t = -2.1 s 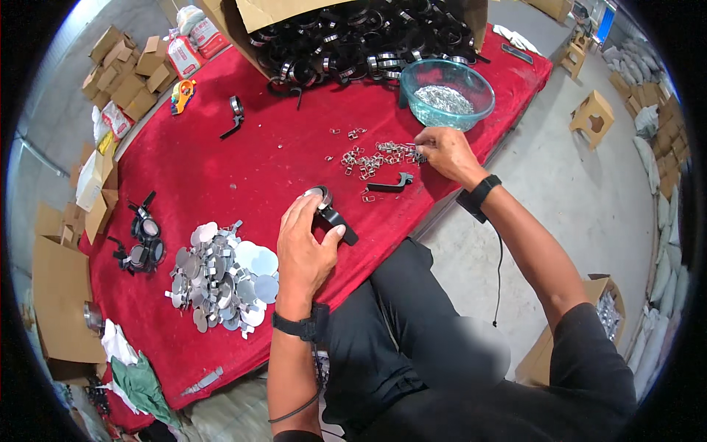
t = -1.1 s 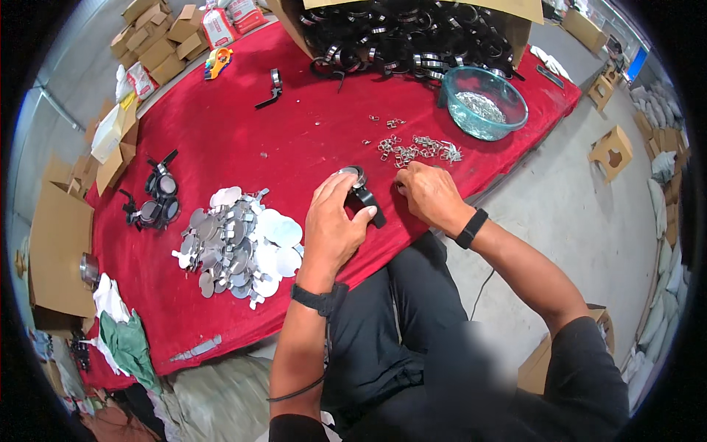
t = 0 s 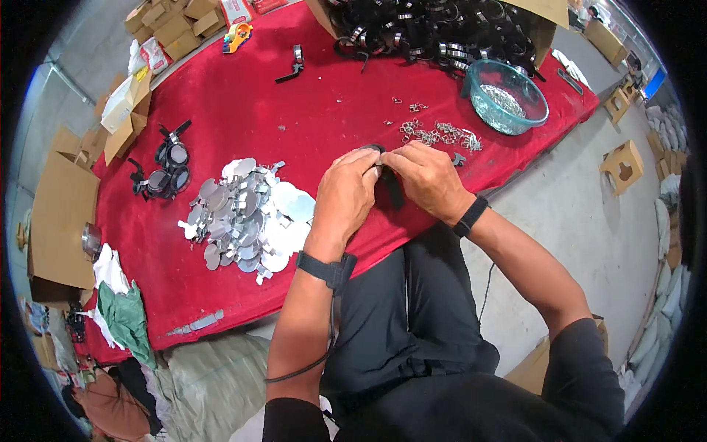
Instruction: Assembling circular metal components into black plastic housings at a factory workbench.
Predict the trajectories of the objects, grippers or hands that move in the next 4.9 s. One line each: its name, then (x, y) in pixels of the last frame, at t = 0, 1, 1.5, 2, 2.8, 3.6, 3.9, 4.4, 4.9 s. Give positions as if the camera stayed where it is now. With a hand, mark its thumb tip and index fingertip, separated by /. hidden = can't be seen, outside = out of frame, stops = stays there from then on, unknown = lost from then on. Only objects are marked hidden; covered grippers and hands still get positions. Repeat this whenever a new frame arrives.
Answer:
thin metal hinge pin: hidden hidden hidden hidden (478, 143) (378, 165) (376, 165) (379, 164) (375, 168)
left hand: (374, 169)/(376, 152) (373, 170)/(373, 151) (371, 170)/(372, 153) (372, 172)/(372, 154) (373, 170)/(371, 154) (364, 175)/(365, 159) stops
right hand: (400, 169)/(386, 157) (397, 166)/(393, 151) (408, 176)/(402, 159) (484, 144)/(481, 137) (483, 143)/(485, 140) (391, 168)/(391, 161) (393, 169)/(389, 161) (389, 161)/(386, 156) (383, 163)/(379, 168)

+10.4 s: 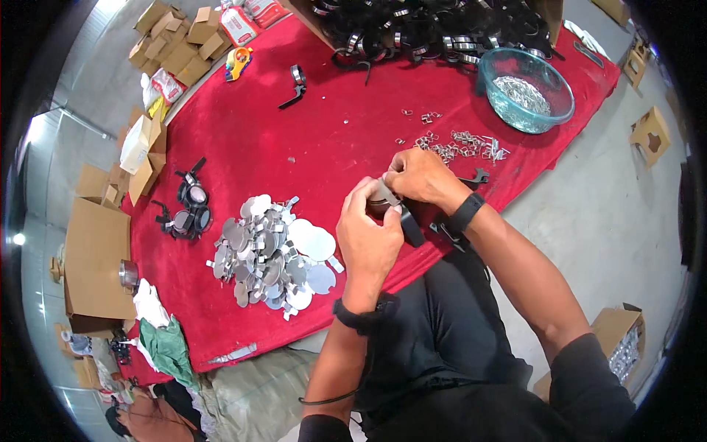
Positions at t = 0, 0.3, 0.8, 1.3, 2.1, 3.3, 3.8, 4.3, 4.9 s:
black ring housing with handle and steel band: (395, 210) (399, 210) (403, 212) (398, 207) (398, 206) (401, 198) (401, 202) (391, 203) (271, 158)
round metal lid with tab: (379, 191) (384, 191) (390, 188) (390, 187) (387, 185) (395, 183) (391, 184) (382, 187) (299, 198)
loose black plastic handle piece: (474, 180) (474, 180) (474, 180) (474, 180) (474, 180) (416, 189) (411, 200) (432, 184) (454, 166)
left hand: (391, 206)/(381, 187) (392, 211)/(379, 186) (393, 210)/(387, 186) (390, 208)/(384, 184) (389, 207)/(381, 182) (414, 207)/(393, 180) (415, 209)/(392, 181) (400, 229)/(374, 180) (384, 214)/(375, 190)
right hand: (387, 177)/(395, 177) (393, 179)/(393, 177) (396, 170)/(394, 173) (414, 209)/(407, 198) (425, 200)/(417, 182) (413, 197)/(423, 187) (415, 209)/(422, 198) (423, 191)/(425, 175) (301, 178)/(304, 169)

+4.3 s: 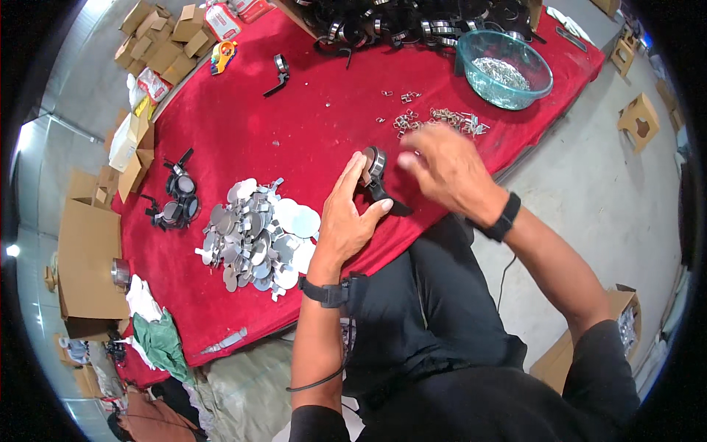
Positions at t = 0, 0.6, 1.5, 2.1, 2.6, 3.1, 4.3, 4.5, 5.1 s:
black ring housing with handle and steel band: (377, 177) (259, 139) (371, 142) (353, 153) (353, 175) (352, 174) (352, 173) (344, 169) (375, 238)
round metal lid with tab: (368, 161) (286, 176) (292, 170) stops
loose black plastic handle piece: (417, 155) (439, 138) stops
thin metal pin: hidden hidden hidden hidden hidden (488, 127) (369, 183) (382, 183) (398, 202)
left hand: (387, 202)/(359, 155) (370, 188)/(361, 166) (344, 171)/(353, 153) (349, 172)/(357, 165) (342, 171)/(352, 173) (339, 171)/(351, 172) (336, 179)/(350, 172) (349, 181)/(350, 166) (330, 252)/(343, 207)
right hand: (408, 163)/(409, 148) (288, 157)/(291, 149) (387, 173)/(380, 162) (378, 189)/(379, 174) (483, 134)/(484, 126) (495, 126)/(497, 123) (379, 188)/(375, 187) (387, 183)/(383, 184) (414, 180)/(408, 191)

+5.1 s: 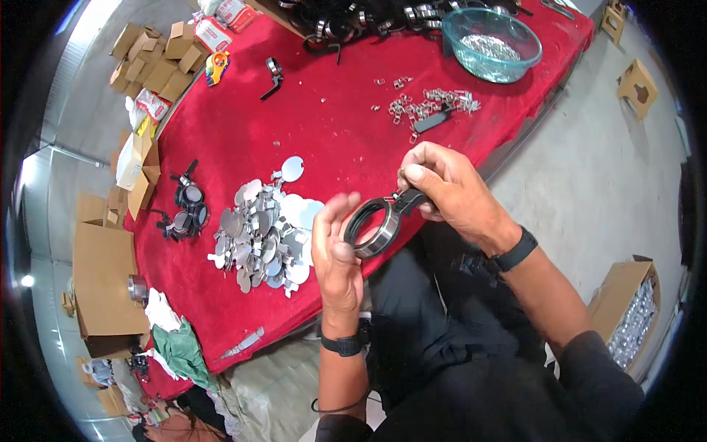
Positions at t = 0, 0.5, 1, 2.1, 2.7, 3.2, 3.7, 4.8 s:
black ring housing with handle and steel band: (377, 223) (376, 235) (391, 237) (397, 239) (398, 241) (400, 239) (399, 240) (395, 249)
thin metal pin: (397, 186) (413, 204) (409, 213) (418, 218) (420, 216) (419, 217) (417, 217) (409, 227)
left hand: (330, 239)/(344, 196) (412, 251)/(366, 207) (426, 252)/(377, 206) (431, 255)/(385, 208) (432, 255)/(388, 212) (430, 254)/(388, 211) (421, 246)/(386, 211) (405, 257)/(382, 228)
right hand: (409, 161)/(405, 174) (422, 205)/(427, 202) (416, 215)/(421, 212) (424, 218)/(423, 228) (427, 218)/(425, 228) (425, 220)/(425, 229) (426, 219)/(429, 222) (414, 232)/(416, 233)

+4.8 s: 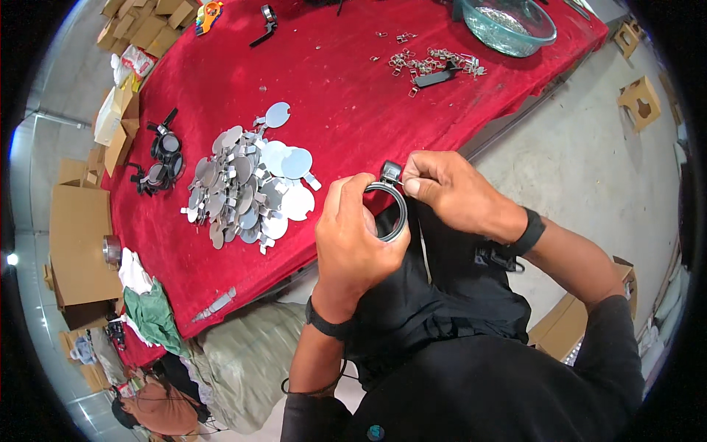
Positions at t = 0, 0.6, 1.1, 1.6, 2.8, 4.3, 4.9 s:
black ring housing with handle and steel band: (384, 206) (386, 210) (373, 195) (322, 146) (351, 99) (340, 116) (346, 120)
thin metal pin: (401, 183) (400, 187) (386, 169) (391, 80) hidden hidden hidden
left hand: (395, 216)/(373, 181) (395, 217)/(375, 182) (388, 198)/(360, 168) (344, 159)/(306, 120) (342, 126)/(326, 81) (366, 145)/(342, 118) (378, 139)/(353, 119)
right hand: (406, 189)/(408, 192) (405, 188)/(407, 190) (400, 181)/(401, 167) (404, 85)/(406, 81) (376, 101)/(374, 108) (349, 84)/(353, 81) (293, 116)/(281, 102)

